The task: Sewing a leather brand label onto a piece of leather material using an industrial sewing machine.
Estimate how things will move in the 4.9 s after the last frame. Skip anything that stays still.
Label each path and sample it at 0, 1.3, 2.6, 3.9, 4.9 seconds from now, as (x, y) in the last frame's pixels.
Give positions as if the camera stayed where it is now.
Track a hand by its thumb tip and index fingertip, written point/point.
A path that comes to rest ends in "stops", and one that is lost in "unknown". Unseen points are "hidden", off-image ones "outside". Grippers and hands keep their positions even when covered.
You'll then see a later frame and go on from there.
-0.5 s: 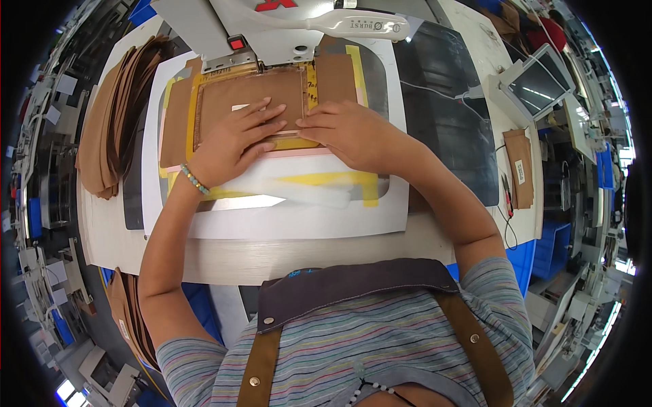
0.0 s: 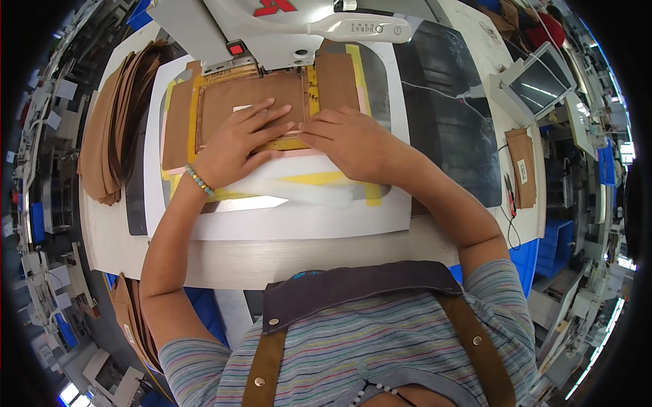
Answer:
brown leather panel with label patch: (262, 107) (258, 77) (306, 71) (140, 310) (133, 316)
thin white backing sheet: (311, 191) (311, 191) (305, 147) (394, 81) (392, 75)
left hand: (274, 155)/(289, 125) (276, 94)/(285, 78) (235, 77)/(219, 62) (136, 366)/(131, 365) (144, 305)/(125, 306)

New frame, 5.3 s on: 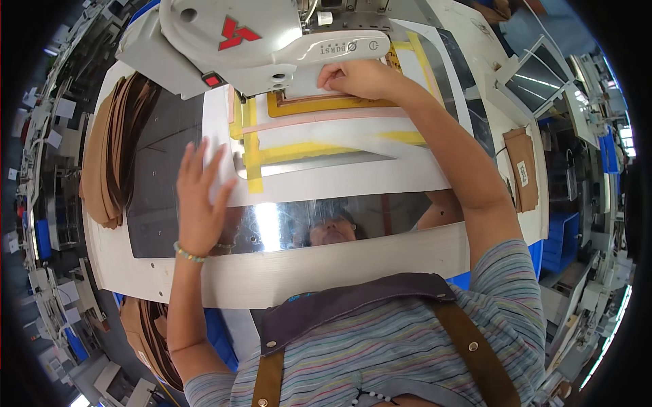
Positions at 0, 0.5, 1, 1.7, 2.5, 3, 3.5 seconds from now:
thin white backing sheet: (311, 79) (304, 85) (340, 79) stops
plain brown leather panel: (100, 158) (100, 158) (100, 158) (100, 158) (100, 158) (102, 135) (83, 142)
left hand: (225, 181)/(215, 151) (294, 146)/(278, 111) (291, 143)/(274, 111) (289, 143)/(274, 110) (155, 114)/(146, 102) (96, 142)/(96, 139) (90, 154)/(83, 142)
right hand: (326, 83)/(321, 82) (322, 93)/(315, 92) (375, 76)/(372, 75) (380, 65)/(386, 67) (455, 80)/(436, 68) (551, 156)/(544, 147) (510, 103)/(513, 100)

